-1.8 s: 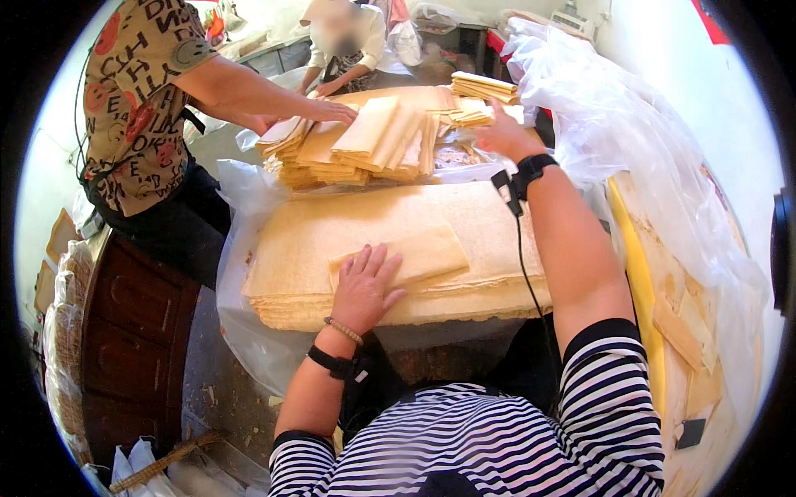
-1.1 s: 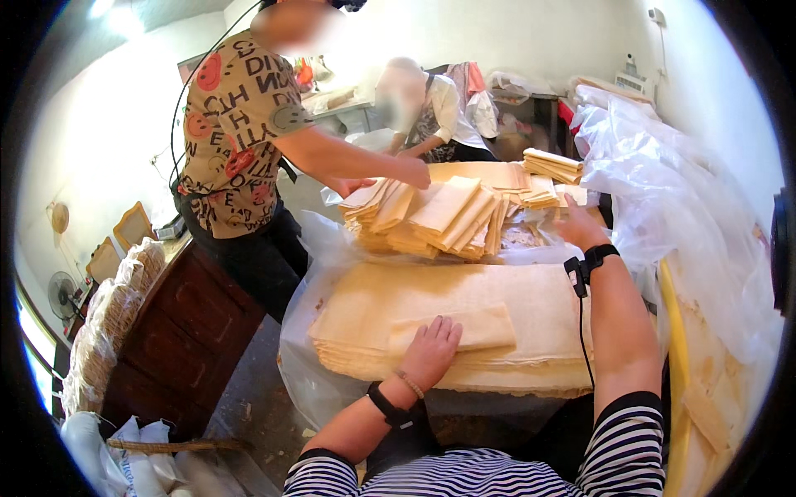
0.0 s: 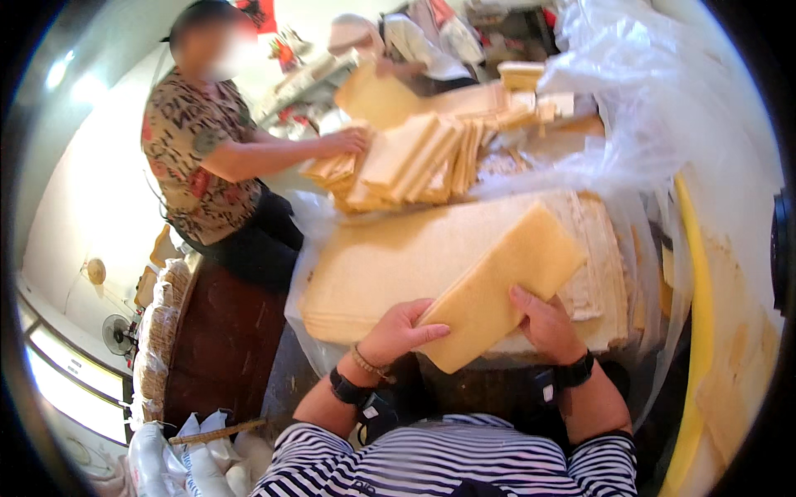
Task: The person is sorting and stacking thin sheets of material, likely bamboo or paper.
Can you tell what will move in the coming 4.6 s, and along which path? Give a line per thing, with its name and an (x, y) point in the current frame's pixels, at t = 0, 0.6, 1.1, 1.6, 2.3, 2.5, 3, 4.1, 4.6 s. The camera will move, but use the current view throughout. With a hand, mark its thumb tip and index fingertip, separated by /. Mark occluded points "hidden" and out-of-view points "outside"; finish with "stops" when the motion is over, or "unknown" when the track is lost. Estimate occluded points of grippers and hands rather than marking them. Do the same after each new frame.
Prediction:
folded yellow sheet: (500, 288) (344, 161) hidden hidden hidden hidden hidden hidden hidden
large pale yellow sheet: (417, 258) (417, 258) (417, 258) (482, 257) (466, 238) (477, 227) (476, 226) (443, 261) (432, 260)
left hand: (447, 326)/(454, 310) (364, 175)/(363, 172) (528, 318)/(536, 293) (533, 306)/(537, 291) (516, 258)/(511, 259) (488, 225)/(480, 231) (488, 215)/(483, 214) (511, 302)/(518, 292) (447, 336)/(455, 326)
right hand: (514, 287)/(501, 275) (489, 334)/(473, 304) (648, 263)/(637, 248) (599, 285)/(598, 268) (578, 290)/(581, 279) (546, 301)/(552, 282) (526, 254)/(529, 252) (521, 273)/(513, 257) (473, 270)/(488, 294)

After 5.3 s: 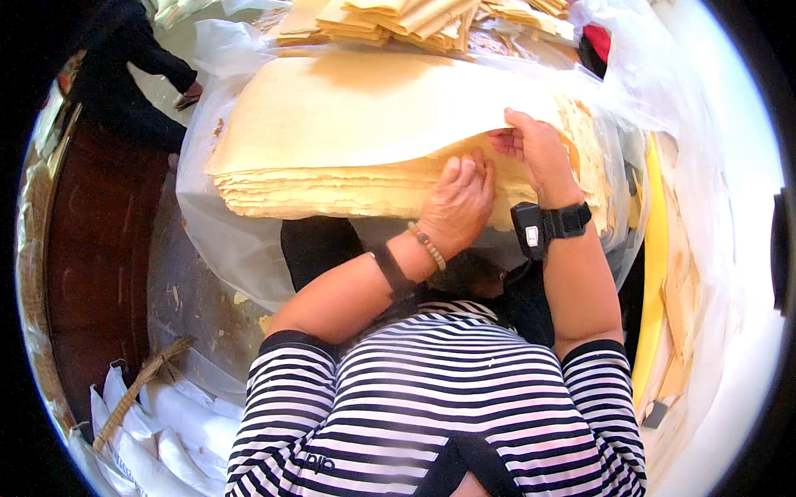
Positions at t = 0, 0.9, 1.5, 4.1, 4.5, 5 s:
large pale yellow sheet: (386, 109) (386, 110) (325, 94) (396, 141) (413, 141) (402, 130)
left hand: (487, 189)/(483, 157) (298, 154)/(296, 156) (322, 98)/(312, 79) (394, 128)/(418, 124) (265, 84)/(255, 37) (334, 137)/(338, 105)
right hand: (506, 105)/(493, 116) (354, 164)/(350, 124) (358, 84)/(353, 78) (509, 135)/(497, 107) (475, 188)/(471, 170) (636, 274)/(659, 256)

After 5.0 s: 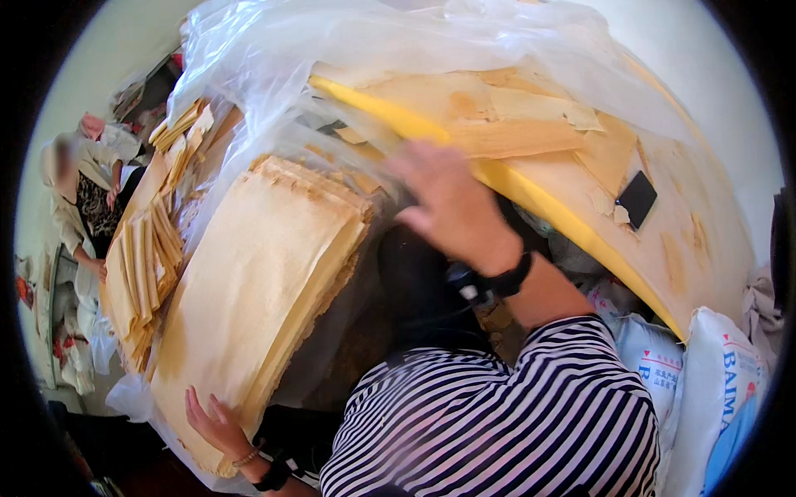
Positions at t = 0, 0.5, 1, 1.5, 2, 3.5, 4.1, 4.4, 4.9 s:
large pale yellow sheet: (249, 298) (236, 319) stops
wide golden-brown sheet strip: (512, 138) (485, 117) (248, 251) (191, 351) (214, 324) (227, 326) (225, 315) stops
narrow brown sheet strip: hidden hidden hidden hidden hidden hidden (209, 331) (206, 349) (208, 333)
left hand: (206, 396)/(186, 384) (229, 372)/(220, 359) (251, 322)/(239, 311) (218, 349)/(215, 326) (199, 327)/(197, 324) (256, 363)/(227, 339) (264, 372)/(233, 352) (239, 386)/(221, 374) (256, 355)/(229, 342)
right hand: (418, 196)/(408, 155) (493, 125)/(493, 117) (261, 211)/(250, 210) (214, 272)/(221, 288) (226, 302)/(219, 260) (239, 321)/(218, 313) (241, 335)/(218, 315) (244, 339)/(217, 319) (238, 333)/(217, 312)

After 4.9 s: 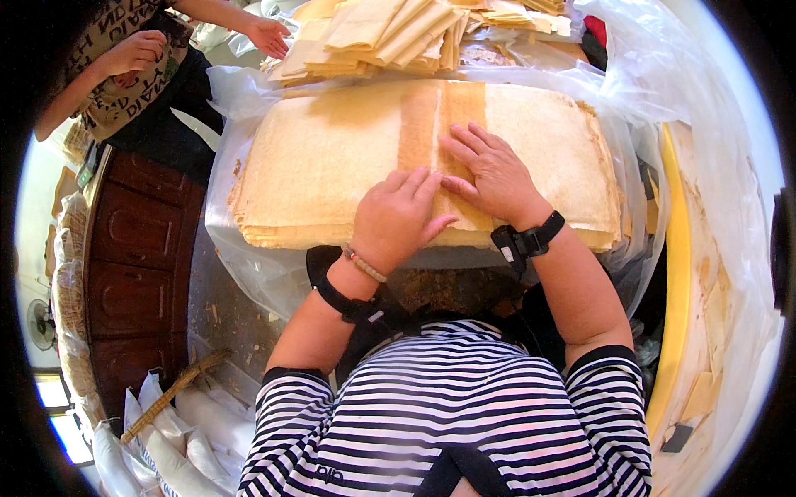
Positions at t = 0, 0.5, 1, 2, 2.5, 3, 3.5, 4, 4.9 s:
large pale yellow sheet: (392, 152) (395, 165) (394, 164) (475, 151) (482, 156) (491, 159) (487, 155) (467, 177) (438, 148)
left hand: (441, 207)/(438, 171) (271, 209)/(258, 199) (261, 200)/(269, 215) (451, 152)/(453, 126) (470, 173)/(468, 127) (526, 225)/(536, 188) (531, 217)/(544, 201) (449, 251)/(479, 236) (391, 168)/(377, 167)
right hand: (445, 175)/(446, 138) (450, 167)/(437, 143) (452, 167)/(440, 144) (458, 160)/(451, 147) (607, 209)/(593, 208) (593, 240)/(570, 234) (589, 228)/(557, 227) (543, 250)/(522, 259) (474, 194)/(478, 160)

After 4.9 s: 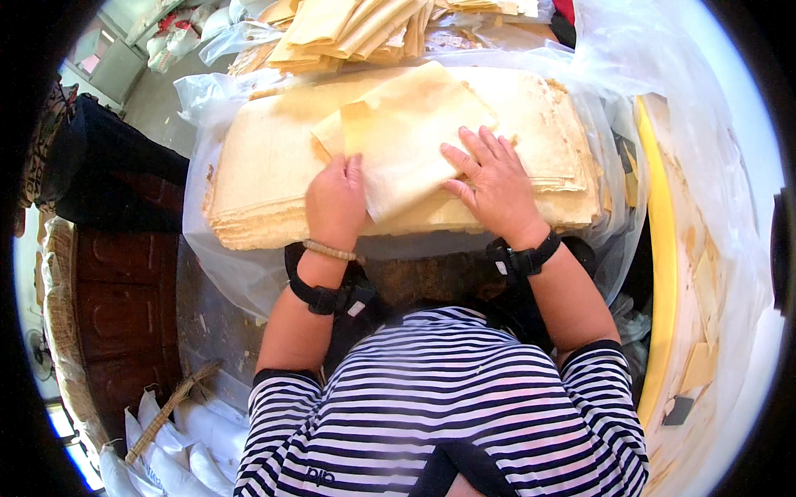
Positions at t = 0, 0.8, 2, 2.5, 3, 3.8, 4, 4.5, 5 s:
large pale yellow sheet: (408, 137) (405, 158) (392, 169) (396, 161) outside hidden hidden hidden hidden
large pale yellow sheet: (292, 155) (292, 155) (292, 155) (292, 155) (292, 155) (444, 144) (444, 144) (447, 138) (431, 134)
left hand: (361, 159)/(348, 160) (352, 206)/(368, 186) (406, 204)/(392, 148) (359, 187)/(378, 152) outside (514, 174)/(516, 156) (516, 170)/(513, 158) (515, 167)/(515, 160) (508, 120)/(497, 119)
right hand: (447, 179)/(449, 145) (497, 172)/(486, 158) (414, 185)/(410, 140) (463, 172)/(446, 142) (521, 181)/(517, 169) (587, 234)/(572, 223) (589, 222)/(575, 208) (593, 172)/(572, 158) (537, 172)/(534, 164)

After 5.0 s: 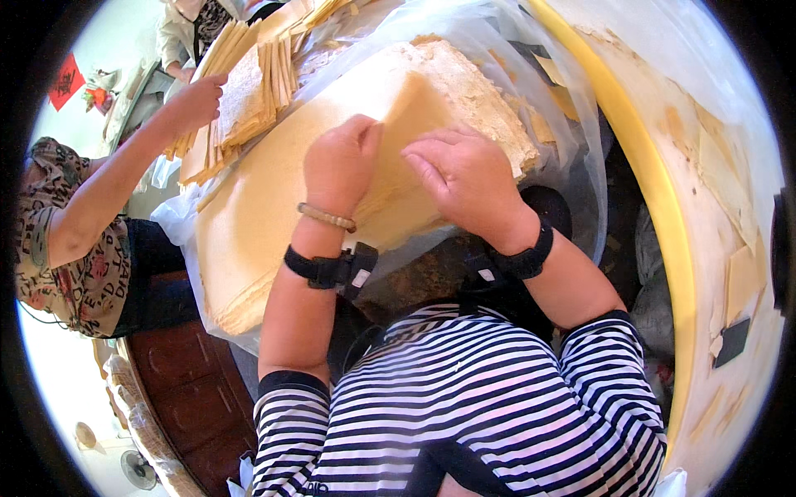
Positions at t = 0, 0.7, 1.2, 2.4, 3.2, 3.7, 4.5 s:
large pale yellow sheet: (317, 180) (310, 173) (314, 129) (271, 209) (167, 201) (170, 128) (360, 164)
left hand: (375, 122)/(368, 126) (378, 115)/(373, 112) (285, 76)/(281, 70) (378, 250)/(372, 236) (265, 212)/(240, 202) (207, 243)/(220, 224) (271, 262)/(260, 266)
right hand: (417, 164)/(412, 155) (419, 178)/(417, 169) (409, 177)/(416, 161) (354, 141)/(356, 166) (79, 137)/(92, 132) unknown

